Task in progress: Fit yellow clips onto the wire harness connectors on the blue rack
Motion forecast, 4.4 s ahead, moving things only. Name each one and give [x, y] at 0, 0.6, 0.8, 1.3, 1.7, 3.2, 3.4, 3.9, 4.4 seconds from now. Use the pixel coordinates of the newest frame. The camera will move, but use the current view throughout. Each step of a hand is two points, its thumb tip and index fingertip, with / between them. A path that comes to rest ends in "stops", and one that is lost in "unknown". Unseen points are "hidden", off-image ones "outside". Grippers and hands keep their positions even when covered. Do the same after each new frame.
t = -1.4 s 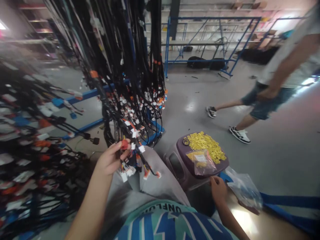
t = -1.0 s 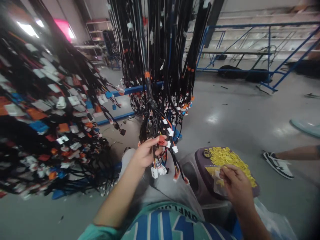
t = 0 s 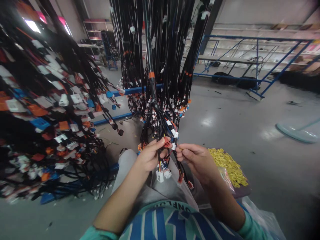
small yellow clip: [177, 148] [176, 148] [174, 148] [170, 146] hidden hidden hidden hidden hidden
left hand: [167, 139]/[169, 140] [169, 139]/[170, 140] [170, 140]/[172, 139] [172, 141]/[173, 140] [171, 143]/[173, 141] [160, 139]/[166, 136] [159, 139]/[164, 137] [159, 147]/[160, 145] [160, 159]/[157, 161]
right hand: [182, 151]/[179, 147] [176, 151]/[178, 150] [177, 148]/[176, 150] [173, 147]/[171, 148] [173, 147]/[173, 145] [169, 147]/[167, 136] [172, 148]/[170, 137] [172, 144]/[174, 138] [168, 144]/[169, 136]

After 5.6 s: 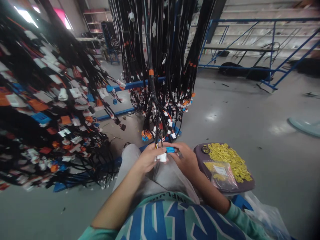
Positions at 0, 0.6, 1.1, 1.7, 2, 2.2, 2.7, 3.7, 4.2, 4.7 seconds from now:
black wire harness with coloured connectors: [160, 125] [159, 120] [165, 120] [163, 121] [162, 121] [163, 121] [162, 122] [158, 127] stops
left hand: [169, 150]/[170, 146] [169, 147]/[166, 143] [171, 149]/[167, 143] [167, 148]/[165, 144] [167, 148]/[165, 144] [168, 149]/[166, 144] [169, 149]/[165, 144] [168, 158]/[170, 154] [167, 159]/[170, 156] [168, 160]/[171, 157]
right hand: [171, 151]/[166, 147] [210, 182]/[206, 181] [224, 181]/[226, 181] [223, 178]/[222, 180] [225, 180]/[225, 181] [224, 179]/[224, 181] [228, 188]/[224, 186] [177, 159]/[177, 159] [172, 160]/[173, 160] [172, 160]/[174, 157]

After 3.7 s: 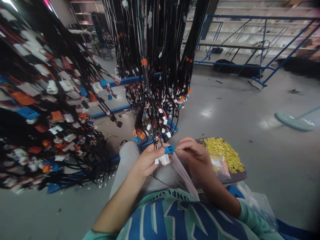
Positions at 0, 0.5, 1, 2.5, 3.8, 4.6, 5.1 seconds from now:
black wire harness with coloured connectors: [157, 121] [156, 122] [157, 122] [150, 124] [155, 124] stops
left hand: [168, 151]/[169, 148] [167, 152]/[169, 150] [168, 153]/[170, 150] [154, 160]/[160, 157] [152, 147]/[153, 144] [163, 152]/[159, 153] [157, 136]/[157, 145]
right hand: [177, 152]/[177, 151] [172, 153]/[173, 154] [172, 153]/[174, 150] [151, 141]/[151, 142] [161, 140]/[160, 140] [159, 137]/[161, 140] [162, 138]/[161, 134]

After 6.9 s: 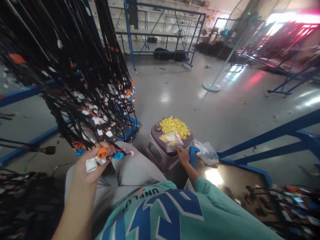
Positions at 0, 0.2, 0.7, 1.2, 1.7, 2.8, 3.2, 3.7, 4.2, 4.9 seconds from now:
black wire harness with coloured connectors: [85, 132] [82, 132] [85, 132] [80, 132] [80, 141] [68, 145] [67, 145] [65, 145] [65, 145] [70, 143]
left hand: [101, 148]/[104, 146] [99, 150]/[102, 148] [100, 151]/[99, 148] [99, 153]/[102, 151] [99, 157]/[106, 155] [94, 169]/[100, 157] [94, 167]/[101, 157] [95, 168]/[99, 157] [96, 168]/[102, 157] [103, 170]/[109, 159]
right hand: [179, 150]/[178, 147] [177, 147]/[177, 145] [175, 145]/[175, 145] [176, 154]/[175, 155] [128, 157]/[131, 155] [103, 167]/[101, 166] [100, 165]/[99, 168] [100, 164]/[103, 166] [99, 164]/[105, 156] [105, 166]/[113, 161]

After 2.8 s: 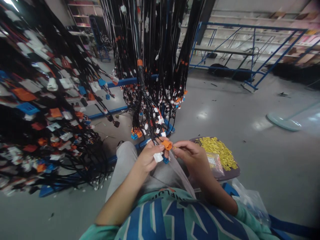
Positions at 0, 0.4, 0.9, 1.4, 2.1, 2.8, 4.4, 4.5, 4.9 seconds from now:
left hand: [166, 148]/[167, 141] [167, 147]/[167, 141] [168, 148]/[167, 141] [169, 148]/[167, 142] [172, 152]/[172, 146] [157, 157]/[163, 158] [151, 136]/[157, 130] [151, 136]/[158, 129] [151, 134]/[153, 133]
right hand: [174, 150]/[172, 148] [172, 148]/[171, 149] [171, 146]/[172, 149] [172, 146]/[172, 143] [174, 150]/[175, 150] [159, 117]/[152, 119] [154, 124]/[154, 125] [154, 123]/[154, 125] [154, 122]/[156, 122]

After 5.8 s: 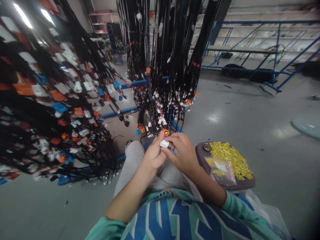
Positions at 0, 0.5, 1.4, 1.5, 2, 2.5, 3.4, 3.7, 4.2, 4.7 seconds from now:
black wire harness with coloured connectors: [159, 121] [170, 119] [172, 119] [172, 119] [170, 120] [168, 120] [163, 124] stops
left hand: [164, 131]/[167, 137] [174, 134]/[174, 138] [171, 135]/[173, 135] [171, 134]/[173, 135] [171, 136]/[172, 136] [169, 136]/[172, 137] [175, 142]/[172, 144] [174, 142]/[171, 144] [175, 143]/[171, 144] [177, 144]/[173, 145]
right hand: [163, 148]/[163, 142] [185, 151]/[186, 140] [223, 174]/[224, 174] [224, 174]/[223, 175] [224, 172]/[223, 178] [224, 179]/[220, 180] [180, 152]/[177, 155] [177, 152]/[175, 155] stops

